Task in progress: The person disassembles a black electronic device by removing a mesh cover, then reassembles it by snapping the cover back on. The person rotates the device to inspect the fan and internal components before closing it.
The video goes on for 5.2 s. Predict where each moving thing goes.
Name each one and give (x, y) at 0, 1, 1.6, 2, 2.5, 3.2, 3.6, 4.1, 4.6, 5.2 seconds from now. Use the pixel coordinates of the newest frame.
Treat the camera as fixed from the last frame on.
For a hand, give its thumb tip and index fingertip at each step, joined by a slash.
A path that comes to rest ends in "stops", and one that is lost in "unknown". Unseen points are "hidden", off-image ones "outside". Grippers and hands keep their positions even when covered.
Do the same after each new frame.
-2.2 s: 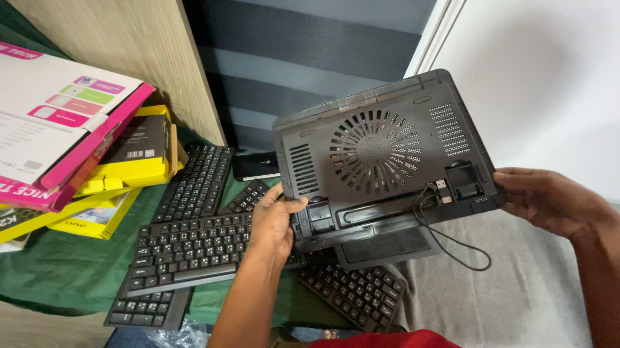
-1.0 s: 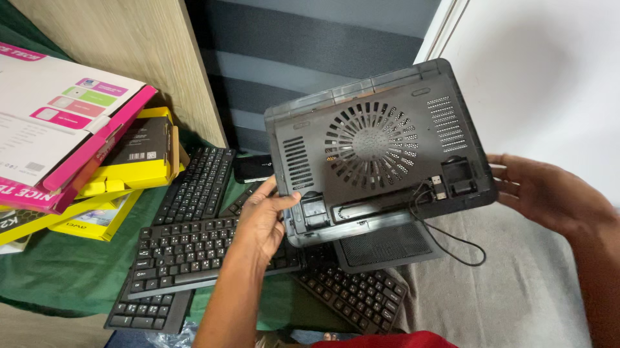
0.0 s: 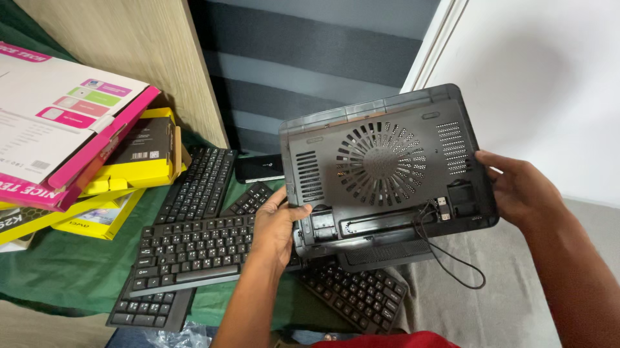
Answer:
black laptop cooling pad with USB cable: (387, 170) (388, 168) (398, 187) (400, 182) (401, 181) (401, 184) (399, 181) (403, 172) (388, 163) (374, 144)
left hand: (308, 209)/(301, 183) (306, 209)/(298, 182) (315, 217)/(308, 187) (317, 212)/(308, 179) (319, 209)/(312, 177) (318, 210)/(309, 175) (312, 206)/(303, 169) (303, 169)/(257, 160) (341, 188)/(327, 179) (325, 169)/(310, 154)
right hand: (485, 154)/(471, 163) (499, 148)/(479, 156) (497, 134)/(483, 139) (506, 134)/(496, 137) (506, 132)/(497, 134) (509, 136)/(496, 137) (517, 136)/(498, 134) (490, 160)/(475, 163) (493, 175)/(463, 172) (462, 165)/(446, 171)

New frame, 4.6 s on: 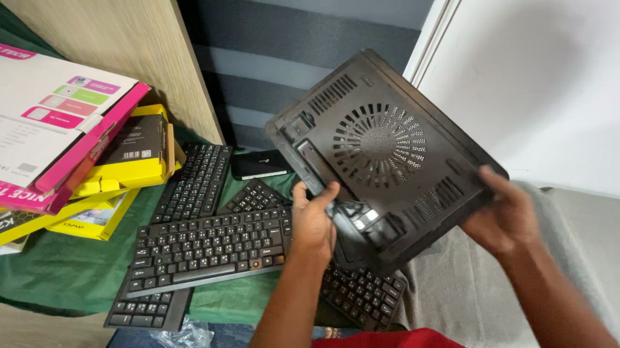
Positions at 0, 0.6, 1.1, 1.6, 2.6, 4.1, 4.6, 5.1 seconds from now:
black laptop cooling pad with USB cable: (384, 158) (369, 138) (373, 143) (375, 146) (388, 149) (399, 150) (383, 164) (398, 187)
left hand: (336, 184)/(321, 175) (320, 165)/(303, 149) (324, 170)/(307, 156) (325, 165)/(310, 152) (343, 168)/(340, 139) (299, 141)/(330, 132) (307, 153)/(312, 148) (332, 161)/(341, 162)
right hand: (490, 169)/(459, 166) (459, 159)/(442, 165) (458, 159)/(449, 166) (461, 159)/(452, 171) (461, 168)/(444, 182) (474, 171)/(453, 187) (466, 176)/(446, 190) (459, 195)/(451, 200)

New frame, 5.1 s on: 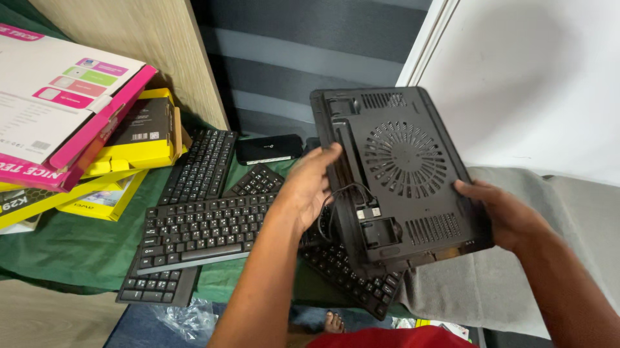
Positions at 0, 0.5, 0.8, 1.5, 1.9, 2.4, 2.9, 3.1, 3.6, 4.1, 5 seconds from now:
black laptop cooling pad with USB cable: (398, 174) (403, 162) (442, 112) (446, 143) (467, 179) (470, 208) (465, 218) (465, 220) (462, 221) (462, 220) (451, 221)
left hand: (334, 147)/(342, 149) (340, 158)/(316, 161) (357, 118)/(341, 121) (379, 135)/(372, 137) (417, 172)/(408, 180) (412, 188)/(403, 194) (368, 193)/(365, 198) (358, 192)/(356, 197) (322, 185)/(324, 187) (288, 195)/(294, 195) (184, 213)/(201, 203)
right hand: (458, 182)/(450, 189) (459, 180)/(457, 183) (508, 142)/(516, 146) (487, 187)/(499, 176) (495, 221)/(510, 220) (477, 247)/(487, 222) (437, 251)/(455, 222) (433, 252)/(455, 224) (432, 255)/(452, 227) (426, 245)/(455, 228) (440, 222)/(434, 218)

